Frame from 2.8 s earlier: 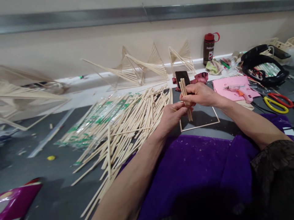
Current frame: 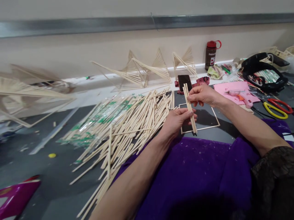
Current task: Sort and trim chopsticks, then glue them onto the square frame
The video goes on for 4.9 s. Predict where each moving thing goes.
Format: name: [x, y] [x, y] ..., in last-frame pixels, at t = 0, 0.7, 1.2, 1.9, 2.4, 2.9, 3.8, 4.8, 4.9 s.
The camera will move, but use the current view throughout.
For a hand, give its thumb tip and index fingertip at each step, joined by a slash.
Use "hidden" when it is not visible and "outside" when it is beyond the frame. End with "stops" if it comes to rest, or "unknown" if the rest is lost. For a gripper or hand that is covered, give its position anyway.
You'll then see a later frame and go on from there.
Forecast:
bundle of wooden chopsticks: [190, 109] [190, 101] [191, 99] [191, 105] [190, 103] [188, 105] [181, 125] [165, 115] [169, 116]
single wooden chopstick: hidden [179, 107] [166, 119] [166, 119] [167, 115] [168, 119] [161, 133] stops
left hand: [196, 111]/[195, 113] [184, 104]/[186, 105] [172, 117]/[172, 118] [165, 124]/[163, 126] [164, 122]/[161, 121] [166, 122]/[166, 123] [186, 125]/[189, 128] [169, 114]/[177, 120] [173, 114]/[180, 120]
right hand: [186, 99]/[188, 100] [184, 89]/[189, 91] [186, 83]/[191, 87] [186, 89]/[192, 92] [183, 89]/[191, 93] [183, 93]/[190, 96] [175, 119]/[181, 120] [192, 155]/[195, 157] [193, 154]/[195, 154]

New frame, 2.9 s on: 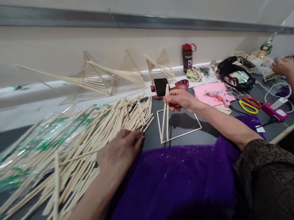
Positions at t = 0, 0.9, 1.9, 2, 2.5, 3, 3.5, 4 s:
bundle of wooden chopsticks: [166, 112] [158, 136] [135, 128] [141, 128] [151, 125] [158, 122] [156, 122] hidden
single wooden chopstick: [143, 130] [127, 151] stops
left hand: [142, 135]/[143, 135] [163, 135]/[169, 138] [141, 126]/[152, 132] [145, 126]/[155, 131] unknown
right hand: [158, 100]/[167, 102] [149, 132]/[158, 130] [175, 167]/[178, 168] [175, 165]/[178, 164] outside/[111, 219] outside outside unknown

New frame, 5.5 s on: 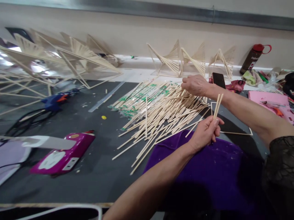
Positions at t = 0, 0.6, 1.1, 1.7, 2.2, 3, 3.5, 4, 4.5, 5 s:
bundle of wooden chopsticks: [215, 116] [214, 116] [215, 116] [215, 115] [215, 115] [213, 115] [215, 116] [215, 114] [203, 111] [201, 112]
single wooden chopstick: hidden hidden hidden hidden hidden hidden hidden hidden [199, 78] [211, 114]
left hand: [220, 119]/[222, 125] [219, 118]/[221, 124] [219, 118]/[221, 124] [219, 118]/[221, 124] [220, 118]/[222, 124] [218, 116]/[221, 122] [220, 117]/[222, 123] [219, 117]/[223, 123] [208, 105]/[212, 111] [205, 107]/[209, 108]
right hand: [186, 87]/[185, 90] [198, 83]/[196, 84] [199, 93]/[196, 94] [198, 93]/[197, 94] [190, 77]/[189, 78] [201, 99]/[200, 99] [197, 103]/[197, 103] [187, 100]/[187, 102] [202, 90]/[204, 92] [211, 120]/[214, 121]

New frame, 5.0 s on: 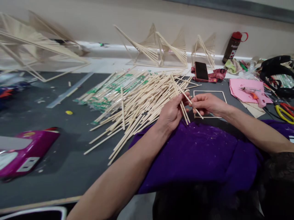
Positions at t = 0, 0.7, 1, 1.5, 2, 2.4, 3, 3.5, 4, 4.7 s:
bundle of wooden chopsticks: [181, 100] [179, 99] [179, 98] [175, 93] [175, 95] [180, 97] [198, 91] [215, 80] [212, 86] [206, 85]
single wooden chopstick: [189, 100] [186, 103] [186, 103] [182, 100] hidden hidden hidden hidden hidden hidden
left hand: [183, 94]/[187, 95] [183, 94]/[185, 97] [183, 94]/[185, 97] [180, 90]/[182, 94] [180, 90]/[183, 93] [186, 95]/[189, 97] [204, 95]/[203, 100] [215, 93]/[215, 93] [214, 100]/[215, 98] [213, 94]/[211, 95]
right hand: [189, 107]/[192, 108] [188, 112]/[193, 115] [189, 112]/[193, 116] [194, 105]/[196, 108] [197, 99]/[204, 99] [247, 68]/[242, 63] [197, 84]/[195, 86] [212, 74]/[211, 77] [209, 84]/[210, 88] [208, 82]/[208, 85]

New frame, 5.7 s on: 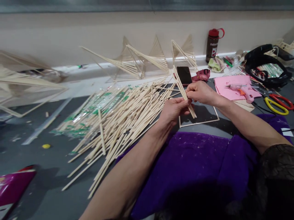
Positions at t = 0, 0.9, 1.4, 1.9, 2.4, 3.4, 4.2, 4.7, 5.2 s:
bundle of wooden chopsticks: [185, 94] [187, 95] [193, 96] [189, 92] [185, 94] [192, 131] [191, 129] [188, 129] [188, 126]
single wooden chopstick: hidden hidden hidden hidden hidden hidden [140, 99] [151, 92] [164, 100]
left hand: [195, 99]/[192, 105] [197, 104]/[194, 106] [200, 107]/[198, 108] [196, 103]/[196, 101] [194, 98]/[198, 105] [199, 139]/[205, 144] [196, 136]/[205, 139] [193, 136]/[203, 137] [193, 130]/[199, 132]
right hand: [189, 95]/[188, 99] [210, 62]/[214, 62] [184, 84]/[189, 88] [186, 90]/[188, 93] [183, 83]/[183, 86] [155, 123]/[158, 123] [153, 102]/[156, 103] [160, 100]/[161, 104] [169, 106]/[170, 106]

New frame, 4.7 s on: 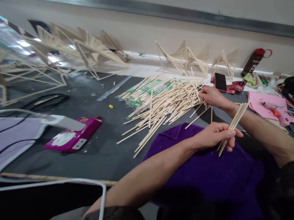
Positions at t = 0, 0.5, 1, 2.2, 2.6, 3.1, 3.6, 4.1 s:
bundle of wooden chopsticks: [232, 128] [230, 125] [206, 105] [221, 88] [236, 96] stops
single wooden chopstick: [197, 89] [204, 97] [221, 105] hidden hidden hidden hidden hidden
left hand: [241, 134]/[242, 139] [238, 130]/[237, 135] [211, 103]/[213, 104] [232, 93]/[226, 94] [243, 102]/[237, 103] [243, 103]/[236, 105] [243, 105]/[238, 105] [240, 106]/[236, 105]
right hand: [201, 97]/[201, 100] [207, 104]/[207, 104] [219, 106]/[219, 107] [225, 107]/[226, 110] [239, 103]/[236, 101] [235, 96]/[237, 99] [235, 96]/[236, 99] [236, 95]/[237, 96]

